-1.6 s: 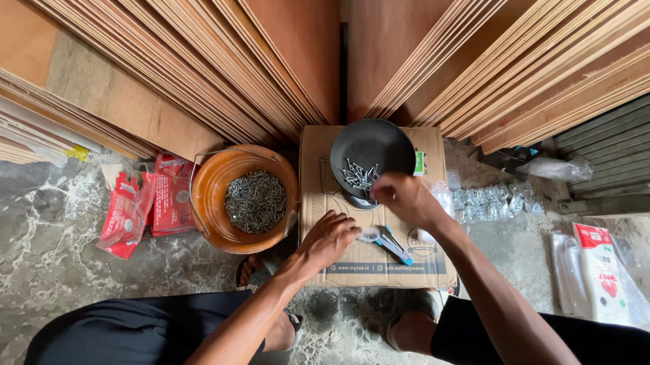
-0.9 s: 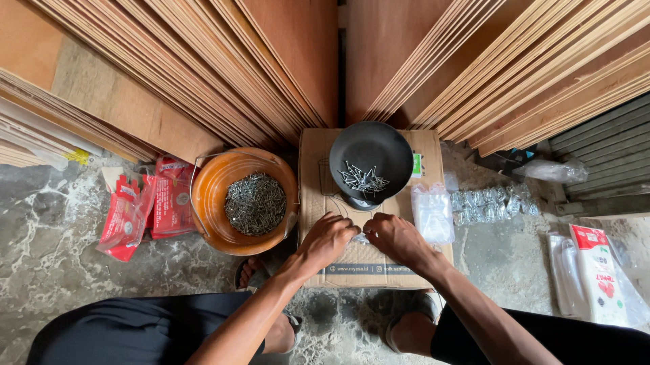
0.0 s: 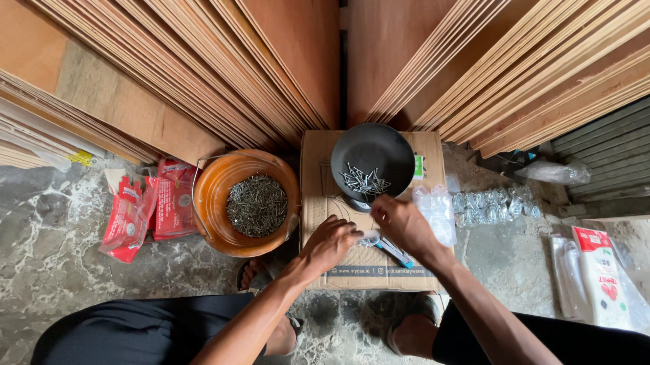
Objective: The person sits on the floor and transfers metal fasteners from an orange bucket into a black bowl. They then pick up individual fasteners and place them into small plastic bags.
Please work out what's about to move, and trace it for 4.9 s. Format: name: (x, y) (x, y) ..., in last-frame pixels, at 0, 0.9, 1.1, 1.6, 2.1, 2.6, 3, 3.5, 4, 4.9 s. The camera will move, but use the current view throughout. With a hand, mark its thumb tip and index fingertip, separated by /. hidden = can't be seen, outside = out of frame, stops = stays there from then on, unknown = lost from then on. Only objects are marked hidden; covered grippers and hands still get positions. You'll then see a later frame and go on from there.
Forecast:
right hand: (376, 217)/(372, 215) (367, 187)/(367, 189) (368, 189)/(370, 188) (370, 235)/(367, 233) (379, 238)/(376, 242) (369, 225)/(371, 228) (369, 192)/(369, 197) (367, 187)/(369, 193) (369, 186)/(371, 187) (375, 233)/(370, 235)

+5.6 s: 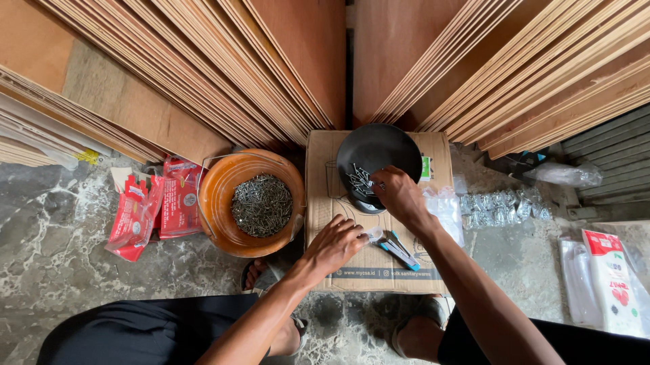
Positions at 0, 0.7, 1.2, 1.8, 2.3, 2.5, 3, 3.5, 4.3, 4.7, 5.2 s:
small silver fastener: hidden hidden (375, 181) (371, 231) hidden hidden hidden hidden hidden hidden hidden
right hand: (374, 186)/(371, 183) (362, 192)/(369, 192) (372, 185)/(378, 181) (376, 232)/(368, 231) (376, 241)/(373, 242) (375, 241)/(372, 242) (377, 241)/(373, 241) (376, 196)/(376, 191) (381, 191)/(378, 190) (384, 188)/(387, 191) (379, 188)/(385, 193)

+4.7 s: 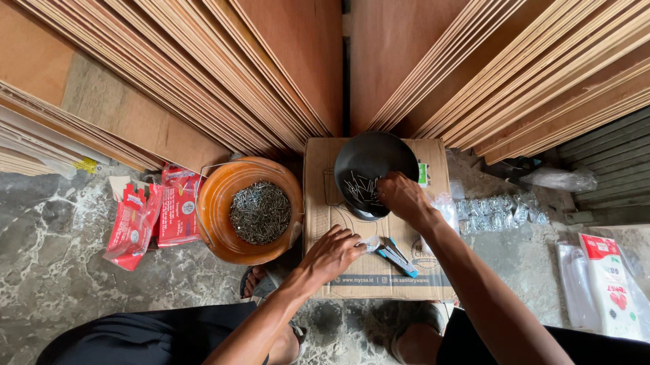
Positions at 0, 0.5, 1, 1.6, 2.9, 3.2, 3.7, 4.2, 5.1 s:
right hand: (381, 195)/(385, 198) (376, 196)/(382, 201) (376, 246)/(374, 250) (376, 246)/(377, 254) (377, 194)/(382, 195) (382, 182)/(380, 182) (379, 218)/(371, 213) (372, 246)/(369, 246) (373, 244)/(369, 248)

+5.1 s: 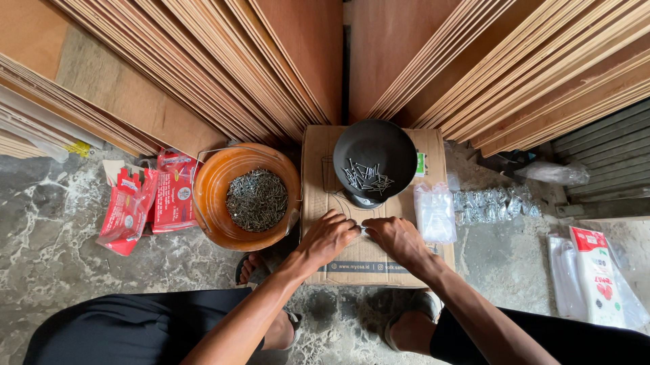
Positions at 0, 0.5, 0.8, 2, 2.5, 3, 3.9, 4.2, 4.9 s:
right hand: (371, 231)/(367, 234) (373, 237)/(362, 234) (375, 239)/(364, 237) (365, 186)/(374, 189) (374, 204)/(365, 197) (364, 231)/(362, 230) (380, 186)/(377, 183) (364, 178)/(372, 174) (367, 186)/(374, 187)

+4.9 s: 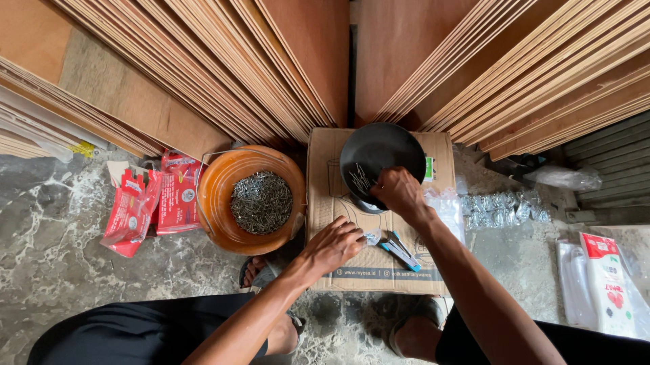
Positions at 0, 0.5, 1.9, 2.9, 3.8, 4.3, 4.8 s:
right hand: (374, 190)/(381, 192) (373, 228)/(372, 223) (385, 203)/(382, 204) (377, 179)/(375, 177) (372, 239)/(371, 238) (380, 219)/(382, 221) (386, 191)/(391, 188)

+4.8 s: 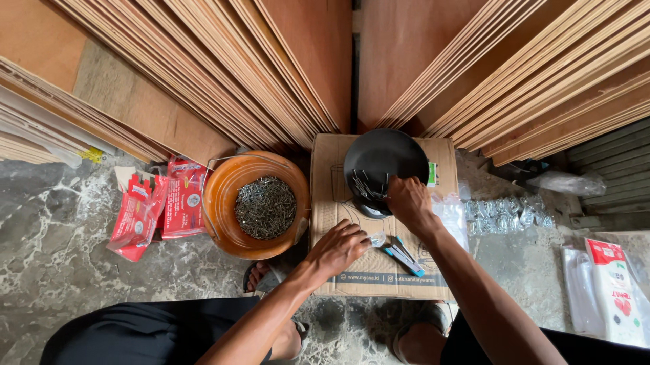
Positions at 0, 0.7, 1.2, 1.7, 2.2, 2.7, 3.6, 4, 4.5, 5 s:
small silver fastener: hidden (383, 185) (373, 232) hidden hidden hidden hidden hidden hidden hidden
small silver fastener: hidden hidden hidden hidden hidden hidden (389, 185) (373, 233) hidden hidden
right hand: (389, 196)/(394, 193) (384, 188)/(382, 185) (376, 235)/(369, 229) (375, 239)/(368, 234) (373, 240)/(370, 237) (379, 201)/(379, 199) (374, 190)/(381, 187) (375, 234)/(372, 233) (374, 240)/(372, 239) (375, 242)/(374, 240)

